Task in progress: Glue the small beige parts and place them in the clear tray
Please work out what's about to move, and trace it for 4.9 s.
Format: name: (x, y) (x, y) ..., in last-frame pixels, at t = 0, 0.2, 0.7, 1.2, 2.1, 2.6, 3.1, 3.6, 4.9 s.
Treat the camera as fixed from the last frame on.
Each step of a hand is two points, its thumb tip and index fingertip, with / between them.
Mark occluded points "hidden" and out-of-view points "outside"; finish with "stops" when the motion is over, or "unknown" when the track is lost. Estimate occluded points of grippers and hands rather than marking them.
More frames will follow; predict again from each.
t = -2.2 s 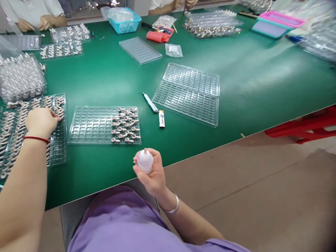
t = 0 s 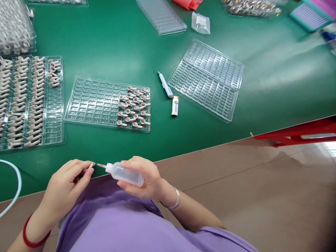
translucent glue bottle: (126, 174) (125, 175) (124, 174) (124, 183) (107, 195) (108, 195) (106, 195) (131, 181) (156, 152)
small beige earbud part: (91, 166) (91, 166) (91, 166) (93, 182) (97, 183) (99, 181) (99, 181) (98, 189) (123, 83)
left hand: (92, 171)/(94, 167) (92, 171)/(94, 168) (93, 171)/(94, 167) (96, 186)/(100, 180) (105, 188)/(107, 185) (106, 183)/(110, 185) (105, 182)/(109, 183) (102, 194)/(103, 191) (121, 83)/(123, 86)
right hand: (119, 183)/(119, 165) (119, 183)/(118, 165) (119, 183)/(117, 166) (115, 188)/(116, 168) (109, 184)/(104, 184) (110, 184)/(104, 184) (110, 184)/(102, 183) (120, 181)/(123, 172) (141, 153)/(151, 144)

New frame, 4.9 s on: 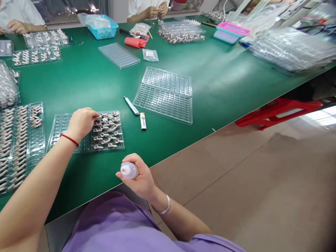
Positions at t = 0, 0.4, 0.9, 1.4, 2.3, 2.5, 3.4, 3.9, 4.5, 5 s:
translucent glue bottle: (129, 171) (129, 171) (127, 171) (101, 188) (99, 183) (99, 184) (96, 202) (99, 201) (98, 198) (99, 196)
small beige earbud part: hidden hidden (43, 134) (82, 204) hidden hidden (83, 215) (86, 216) (85, 213) (74, 193)
left hand: (96, 116)/(99, 117) (51, 111)/(46, 114) (46, 134)/(40, 142) (77, 204)/(81, 198) unknown
right hand: (118, 174)/(124, 164) (118, 175)/(123, 166) (115, 174)/(121, 166) (98, 202)/(97, 180) (93, 194)/(94, 179) (93, 194)/(94, 179) (84, 222)/(86, 196) (87, 222)/(88, 197) (86, 222)/(90, 191) (97, 205)/(92, 190)

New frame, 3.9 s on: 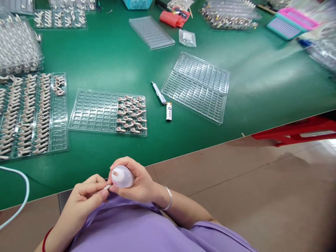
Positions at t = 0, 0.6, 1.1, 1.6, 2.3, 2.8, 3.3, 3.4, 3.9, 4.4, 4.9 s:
translucent glue bottle: (122, 176) (123, 174) (121, 172) (121, 174) (124, 172) (111, 197) (111, 196) (111, 196) (111, 194) (141, 164) (152, 150)
small beige earbud part: (107, 188) (108, 185) (92, 165) (92, 165) (92, 176) (101, 186) (102, 184) (102, 184) (102, 184) (105, 186) (119, 94)
left hand: (108, 190)/(114, 196) (107, 190)/(115, 191) (89, 171)/(91, 163) (89, 171)/(91, 163) (91, 182)/(96, 172) (104, 189)/(107, 190) (106, 189)/(109, 188) (106, 189)/(108, 187) (107, 187)/(110, 183) (107, 189)/(109, 185) (112, 97)/(116, 98)
right hand: (111, 193)/(111, 171) (112, 193)/(114, 166) (117, 180)/(116, 166) (117, 181)/(115, 166) (120, 181)/(120, 162) (113, 188)/(107, 186) (114, 188)/(107, 185) (114, 187)/(107, 185) (115, 186)/(107, 184) (129, 172)/(135, 158) (139, 155)/(145, 144)

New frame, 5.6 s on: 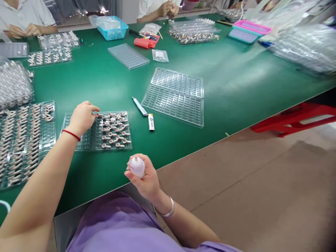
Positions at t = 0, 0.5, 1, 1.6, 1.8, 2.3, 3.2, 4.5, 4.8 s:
left hand: (94, 113)/(98, 111) (46, 108)/(43, 108) (51, 108)/(46, 110) (52, 108)/(47, 109) (51, 107)/(48, 106) (50, 108)/(47, 108) (50, 124)/(48, 111) (48, 122)/(52, 117) (48, 121)/(51, 118)

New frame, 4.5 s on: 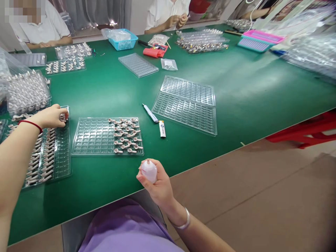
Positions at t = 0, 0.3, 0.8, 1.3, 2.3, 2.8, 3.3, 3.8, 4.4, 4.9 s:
translucent glue bottle: (149, 171) (148, 170) (148, 170) (147, 172) (147, 172) (111, 171) (115, 184) (122, 198) (121, 201) (124, 203)
small beige earbud part: hidden hidden hidden hidden hidden (100, 179) (97, 192) (101, 205) (102, 213) (104, 213)
small beige earbud part: hidden hidden hidden hidden (93, 170) (100, 169) (107, 169) (113, 169) stops
small beige earbud part: hidden hidden (58, 112) (81, 180) hidden hidden (101, 178) stops
left hand: (63, 125)/(66, 120) (63, 124)/(66, 121) (63, 119)/(64, 116) (83, 184)/(86, 178) (93, 175)/(92, 174) (99, 180)/(101, 179) (98, 196)/(93, 189) (99, 210)/(103, 202) (104, 214)/(108, 215) (106, 217)/(110, 213)
right hand: (137, 176)/(142, 166) (137, 175)/(142, 166) (137, 175)/(141, 166) (136, 177)/(141, 165) (136, 178)/(142, 167) (104, 179)/(107, 168) (101, 197)/(108, 180) (106, 212)/(112, 194) (105, 222)/(112, 199) (108, 220)/(114, 199)

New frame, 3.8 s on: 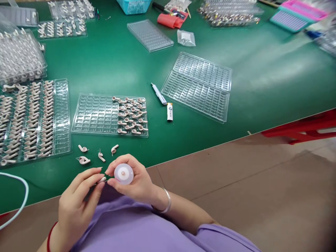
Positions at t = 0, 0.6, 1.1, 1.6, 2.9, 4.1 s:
translucent glue bottle: (124, 174) (123, 178) (126, 179) (143, 161) (149, 149) (136, 152)
small beige earbud part: (102, 180) (104, 187) (106, 187) (105, 160) (112, 97) (116, 105)
left hand: (99, 185)/(104, 178) (104, 189)/(109, 190) (107, 191)/(111, 187) (105, 164)/(109, 157) (112, 97)/(113, 96) (115, 150)/(113, 152)
right hand: (107, 186)/(114, 170) (106, 195)/(113, 175) (110, 194)/(115, 175) (124, 170)/(132, 158) (133, 156)/(139, 146) (126, 156)/(129, 147)

